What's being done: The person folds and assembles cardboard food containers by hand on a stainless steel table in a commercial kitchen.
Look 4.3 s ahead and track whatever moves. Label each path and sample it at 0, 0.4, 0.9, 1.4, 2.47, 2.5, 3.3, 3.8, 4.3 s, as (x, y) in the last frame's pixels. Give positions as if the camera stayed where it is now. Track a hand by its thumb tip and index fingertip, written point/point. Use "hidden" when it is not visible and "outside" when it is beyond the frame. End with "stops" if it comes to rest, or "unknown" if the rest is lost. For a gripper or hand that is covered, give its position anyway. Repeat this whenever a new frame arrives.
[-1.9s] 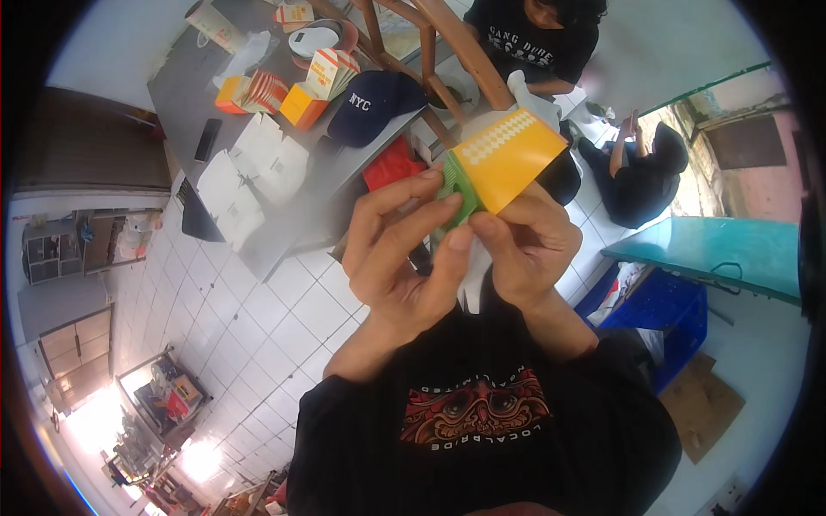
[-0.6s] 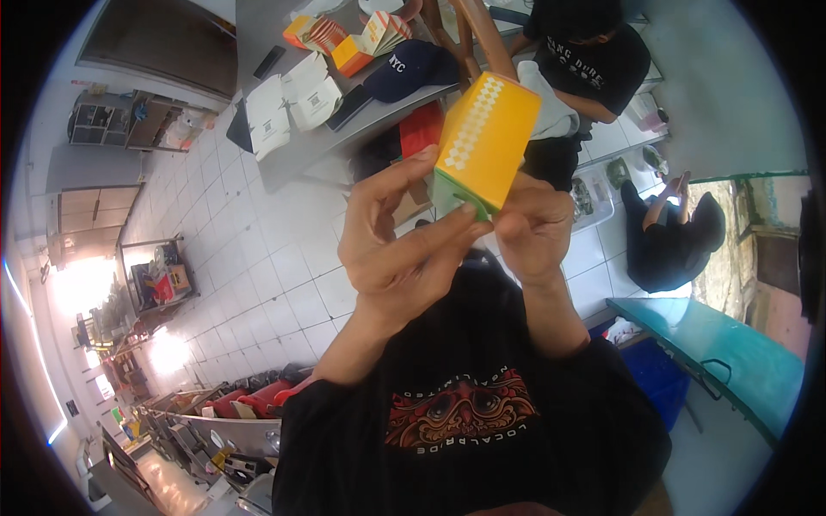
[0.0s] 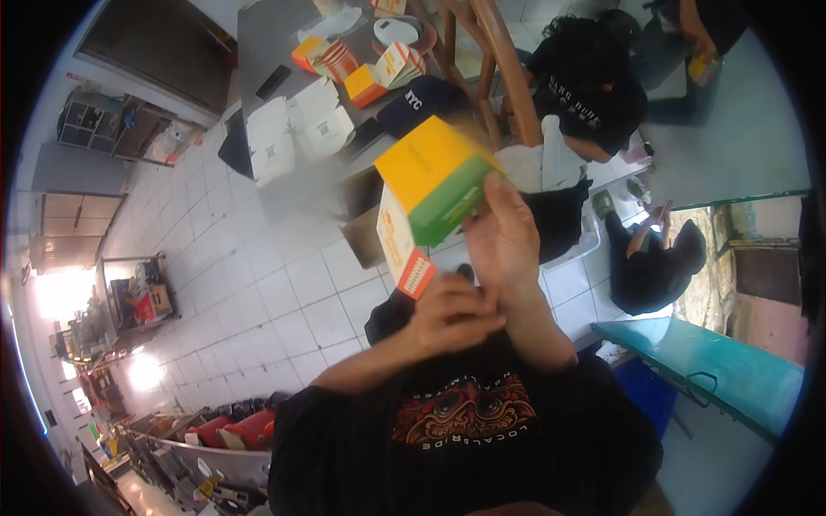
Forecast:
yellow, orange and green cardboard food box: (426, 196) (378, 135) (355, 117) (336, 136) (402, 138) (398, 140) (395, 145) (492, 143) (477, 121)
left hand: (489, 300)/(493, 308) (362, 170)/(362, 143) (363, 137)/(356, 116) (380, 153)/(380, 142) (441, 145)/(443, 128) (440, 145)/(441, 127) (438, 154)/(431, 139) (438, 156)/(420, 87) (423, 114)/(428, 88)
right hand: (501, 178)/(486, 175) (464, 148)/(453, 140) (389, 163)/(389, 147) (391, 140)/(399, 121) (477, 150)/(482, 134) (474, 149)/(482, 131) (466, 146)/(471, 142) (511, 175)/(509, 177) (577, 205)/(614, 205)

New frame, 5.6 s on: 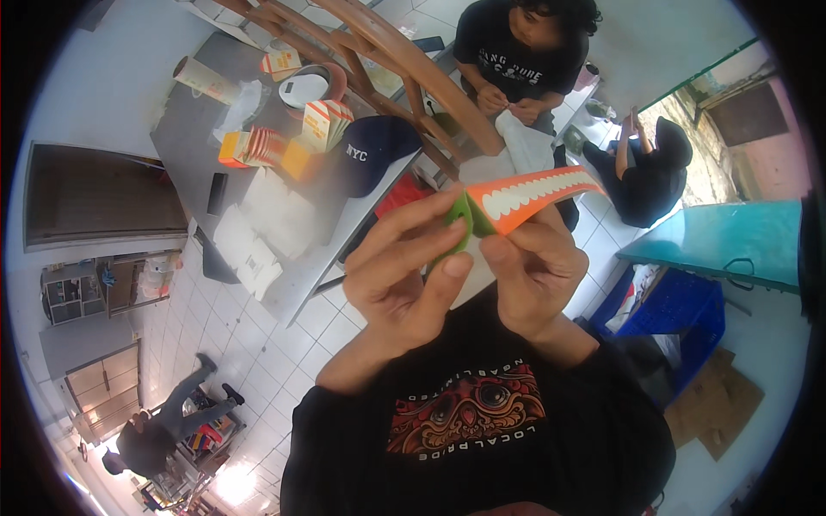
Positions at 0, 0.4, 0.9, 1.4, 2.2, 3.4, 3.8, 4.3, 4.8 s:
yellow, orange and green cardboard food box: (503, 213) (505, 226) (508, 225) (517, 226) (515, 228) (379, 256) (376, 272) (344, 301) (366, 294)
left hand: (465, 259)/(460, 227) (471, 284)/(479, 243) (476, 276)/(479, 246) (485, 287)/(485, 255) (482, 278)/(475, 253) (401, 274)/(380, 260) (386, 282)/(366, 266) (375, 310)/(354, 297) (398, 297)/(380, 284)
right hand: (479, 250)/(484, 225) (500, 269)/(506, 235) (487, 273)/(505, 241) (492, 280)/(508, 249) (491, 279)/(498, 246) (442, 259)/(439, 251) (449, 232)/(435, 221) (378, 308)/(360, 294) (409, 298)/(397, 280)

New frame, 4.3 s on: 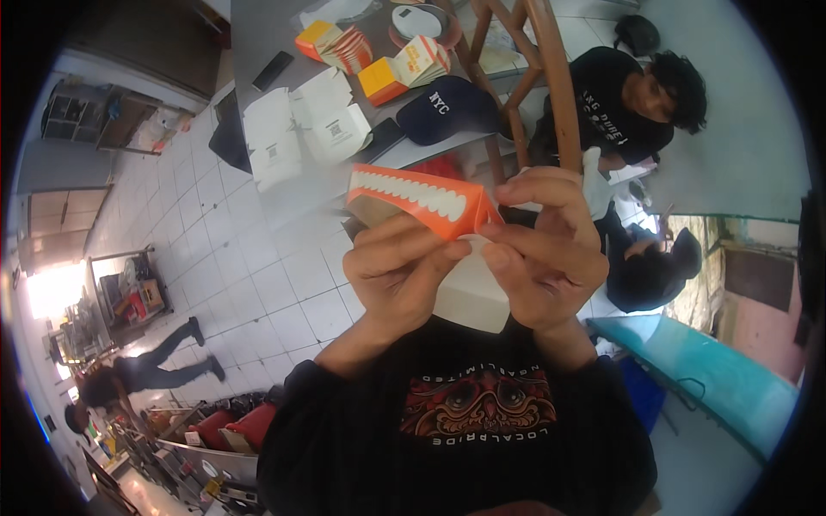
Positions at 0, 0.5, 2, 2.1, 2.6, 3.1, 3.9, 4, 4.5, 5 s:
yellow, orange and green cardboard food box: (445, 226) (468, 230) (371, 222) (375, 227) (433, 253) (439, 263) (452, 251) (452, 244) (448, 249) (404, 170)
left hand: (464, 251)/(459, 226) (490, 249)/(488, 227) (406, 235)/(404, 201) (408, 228)/(412, 200) (360, 244)/(353, 220) (378, 249)/(397, 253) (418, 254)/(412, 222) (425, 289)/(426, 232) (417, 298)/(463, 240) (374, 178)/(398, 173)
right hand: (484, 250)/(484, 226) (515, 254)/(520, 232) (417, 209)/(411, 192) (422, 215)/(417, 199) (445, 191)/(443, 160) (443, 194)/(458, 199) (482, 161)/(469, 158) (513, 141)/(502, 130) (482, 121)/(459, 141) (474, 162)/(460, 176)

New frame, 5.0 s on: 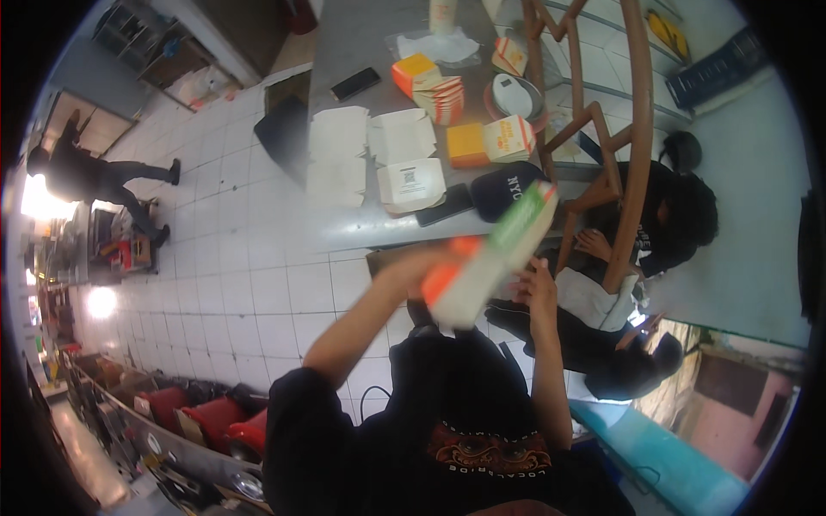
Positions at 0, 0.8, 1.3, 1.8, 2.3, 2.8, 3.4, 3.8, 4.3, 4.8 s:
yellow, orange and green cardboard food box: (490, 255) (495, 149) stops
yellow, orange and green cardboard food box: (407, 160) (407, 160) (407, 160) (407, 156) (371, 130) (507, 295) (555, 299) (622, 340) (629, 365) (623, 358)
left hand: (466, 256)/(479, 253) (482, 171)/(497, 142) (436, 207)/(431, 192) (420, 194)/(416, 192) (375, 139)/(367, 143) (533, 336)/(546, 289) (565, 364)/(604, 364) (627, 401)/(643, 389) (639, 443)/(645, 419) (633, 437)/(640, 411)
right hand: (543, 263)/(521, 266) (526, 368)/(522, 373) (521, 367)/(523, 368) (527, 363)/(529, 362) (487, 325)/(493, 311) (580, 315)/(576, 302) (626, 352)/(635, 335) (638, 390)/(652, 375) (629, 420)/(645, 397) (617, 419)/(633, 397)

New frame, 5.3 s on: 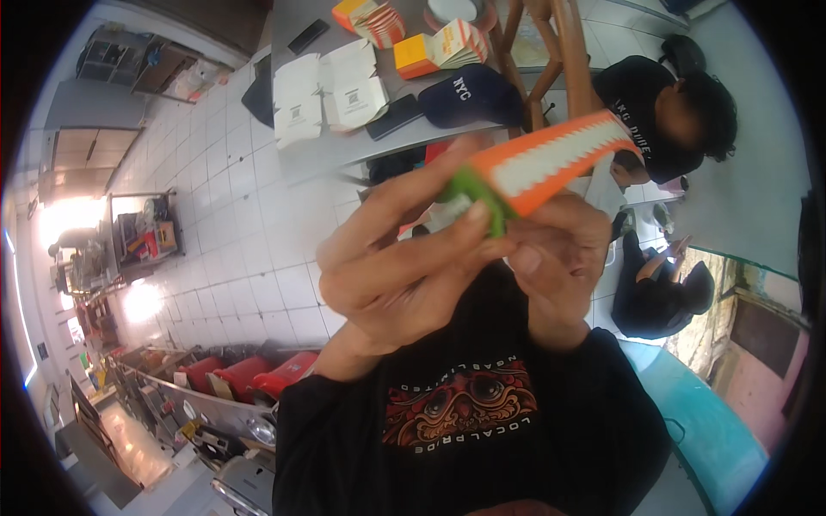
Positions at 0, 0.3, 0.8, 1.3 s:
yellow, orange and green cardboard food box: (523, 174) (496, 169) (422, 157) (483, 207)
left hand: (506, 254)/(491, 216) (455, 228)/(440, 220) (366, 210)/(355, 219) (401, 223)/(425, 200)
right hand: (508, 262)/(517, 211) (470, 253)/(467, 209) (472, 197)/(498, 158) (497, 234)/(507, 224)

